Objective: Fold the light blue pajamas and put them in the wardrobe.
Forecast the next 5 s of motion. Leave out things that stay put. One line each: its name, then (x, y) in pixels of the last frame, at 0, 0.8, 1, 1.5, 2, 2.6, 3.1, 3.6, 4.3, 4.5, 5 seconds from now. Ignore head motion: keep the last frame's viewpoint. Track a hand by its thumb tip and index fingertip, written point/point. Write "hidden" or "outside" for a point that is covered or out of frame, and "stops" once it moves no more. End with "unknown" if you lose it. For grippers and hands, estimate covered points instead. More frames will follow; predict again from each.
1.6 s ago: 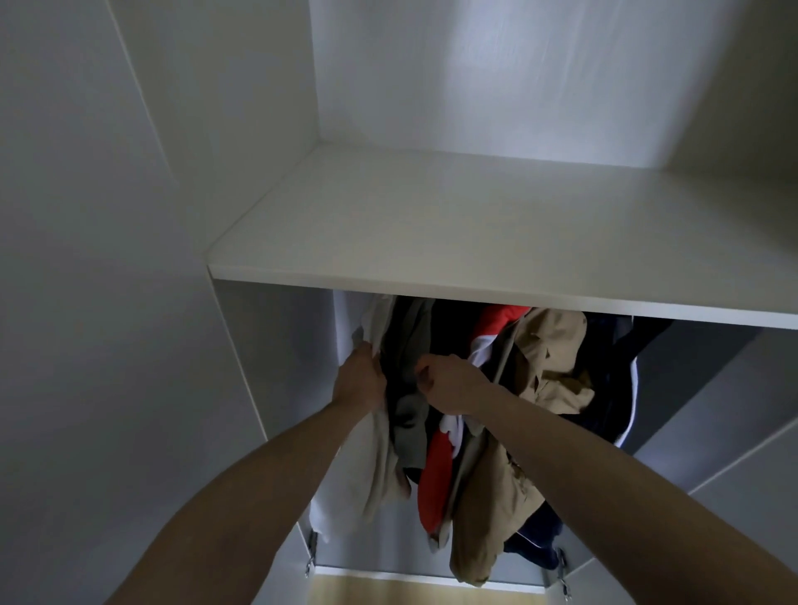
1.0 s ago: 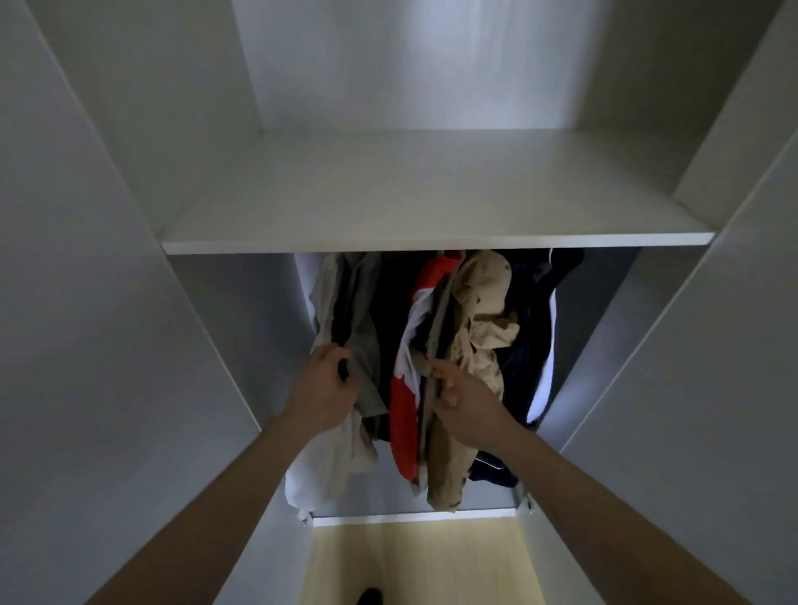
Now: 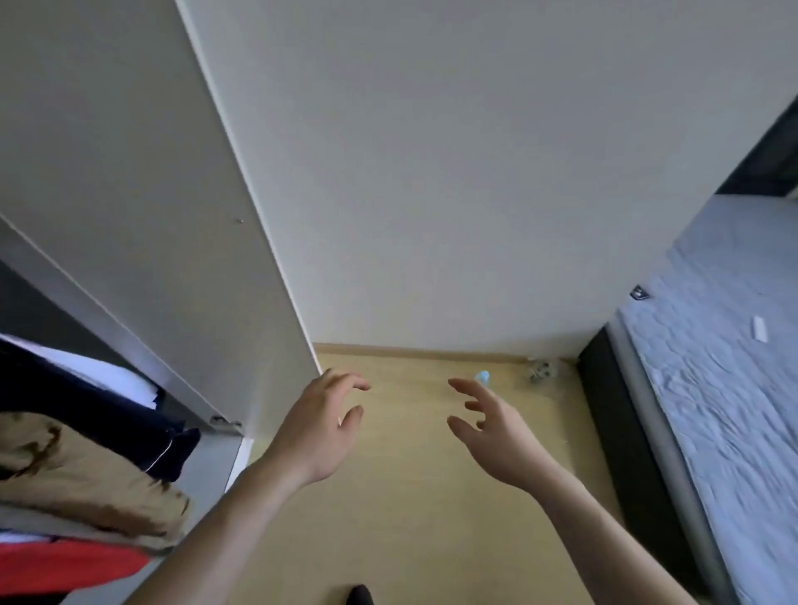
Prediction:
left hand: (357, 404)/(369, 387) outside outside outside outside outside outside outside outside outside outside
right hand: (451, 417)/(449, 380) outside outside outside outside outside outside outside outside outside outside

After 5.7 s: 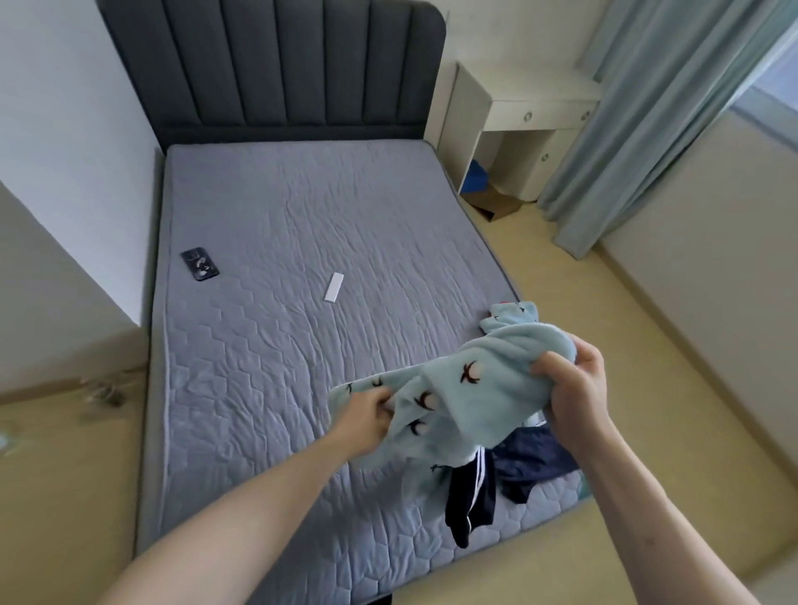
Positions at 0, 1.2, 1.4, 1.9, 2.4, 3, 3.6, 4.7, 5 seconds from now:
light blue fleece pajama top: (459, 399) (278, 448) (239, 490) (199, 565) (140, 549) (86, 543) (156, 596) (259, 498) (255, 490)
navy garment with white stripes: (517, 464) (382, 409) stops
left hand: (386, 408)/(395, 408) (223, 318)/(228, 317) (134, 379)/(141, 366) (129, 510)/(136, 466) (104, 461)/(88, 473) outside outside (160, 565)/(136, 566) (138, 546)/(137, 546)
right hand: (529, 365)/(511, 345) (310, 447)/(306, 437) (288, 436)/(279, 416) (222, 459)/(218, 457) (278, 461)/(269, 452) (221, 480)/(211, 489) (227, 482)/(243, 493) (325, 538)/(352, 518) (353, 496)/(357, 503)

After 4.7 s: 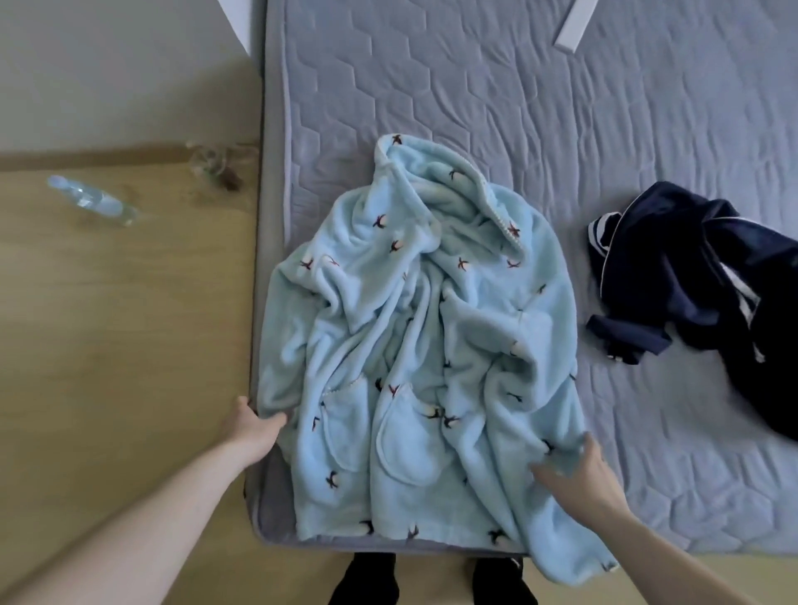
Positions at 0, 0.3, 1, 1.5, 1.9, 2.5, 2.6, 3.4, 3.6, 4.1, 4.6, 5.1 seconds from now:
light blue fleece pajama top: (421, 362) (424, 353) (417, 349) (439, 378) (440, 358) (449, 359) (445, 353) (438, 351) (436, 356) (470, 362) (468, 360) (465, 358)
left hand: (283, 415)/(253, 403) (253, 384)/(251, 381) (325, 453)/(291, 434) (345, 548)/(329, 552) (363, 348)/(358, 335) (430, 343)/(428, 291) (433, 328)/(428, 283) (264, 331)/(240, 337) (277, 349)/(249, 355) (427, 441)/(404, 419) (415, 463)/(407, 444) (415, 470)/(384, 471)
right hand: (537, 465)/(579, 441) (620, 423)/(623, 437) (490, 464)/(529, 444) (589, 576)/(593, 556) (523, 355)/(541, 316) (548, 333)/(573, 300) (540, 322)/(564, 291) (449, 407)/(458, 352) (480, 426)/(488, 374) (519, 458)/(527, 416) (561, 451)/(568, 414) (639, 397)/(676, 354)

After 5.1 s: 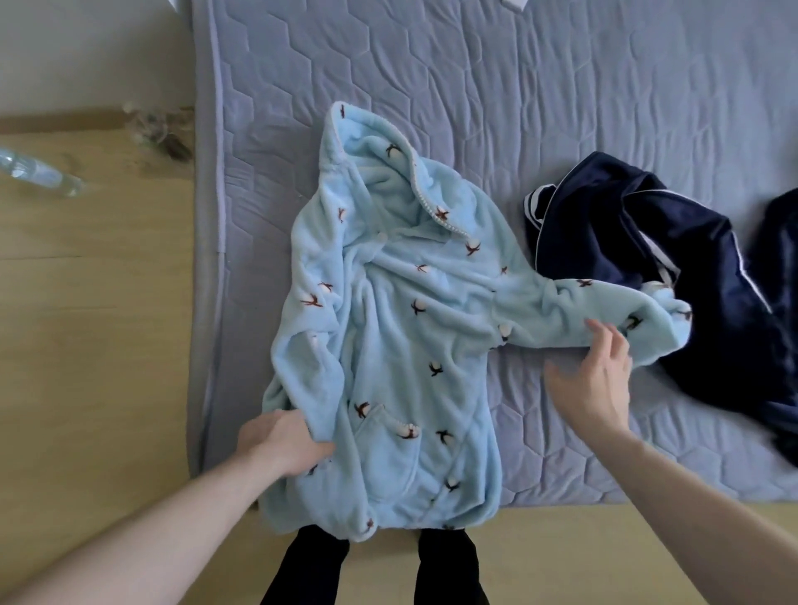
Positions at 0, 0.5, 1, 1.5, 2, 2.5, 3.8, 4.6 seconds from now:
light blue fleece pajama top: (397, 331) (396, 332) (375, 344) (372, 340) (374, 339) (370, 342) (368, 368) (379, 403)
left hand: (338, 437)/(312, 439) (366, 366)/(352, 376) (347, 366)/(340, 361) (307, 396)/(285, 380) (340, 475)/(339, 478) (324, 365)/(300, 383) (269, 305)/(295, 288) (360, 413)/(362, 379)
right hand: (551, 366)/(587, 325) (563, 328)/(570, 328) (387, 504)/(374, 455) (416, 452)/(437, 416) (432, 453)/(431, 459) (415, 400)/(429, 372) (455, 309)/(445, 285) (404, 398)/(441, 356)

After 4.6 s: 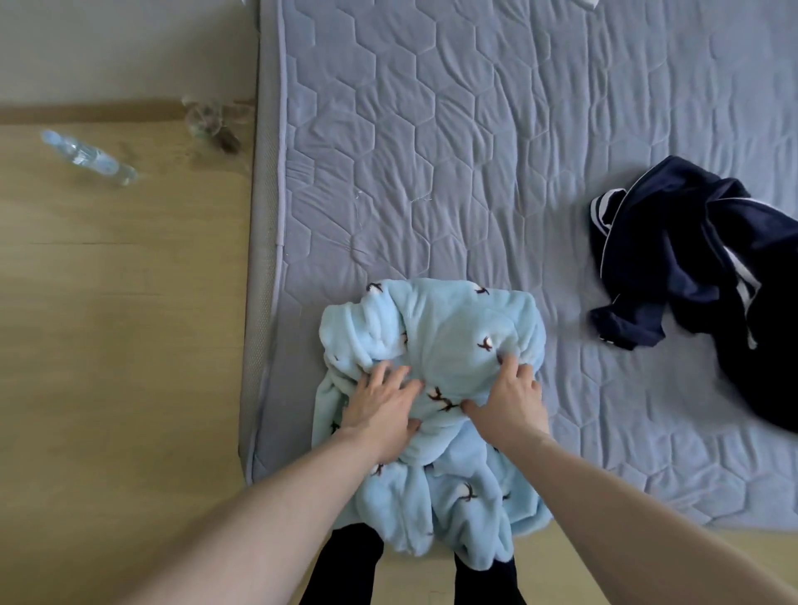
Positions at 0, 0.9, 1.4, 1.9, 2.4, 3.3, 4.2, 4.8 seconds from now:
light blue fleece pajama top: (433, 405) (431, 405) (433, 421) (443, 405) (438, 327) (430, 315) (429, 320) (426, 323)
left hand: (418, 415)/(419, 380) (345, 494)/(319, 487) (341, 516)/(329, 508) (319, 429)/(341, 411) (357, 311)/(339, 281) (414, 301)/(426, 254) (413, 305)/(409, 256) (370, 314)/(331, 295)
right hand: (464, 402)/(502, 361) (519, 502)/(557, 487) (538, 509)/(536, 511) (565, 423)/(553, 412) (532, 322)/(545, 315) (475, 299)/(491, 265) (475, 304)/(493, 278) (480, 315)/(529, 280)

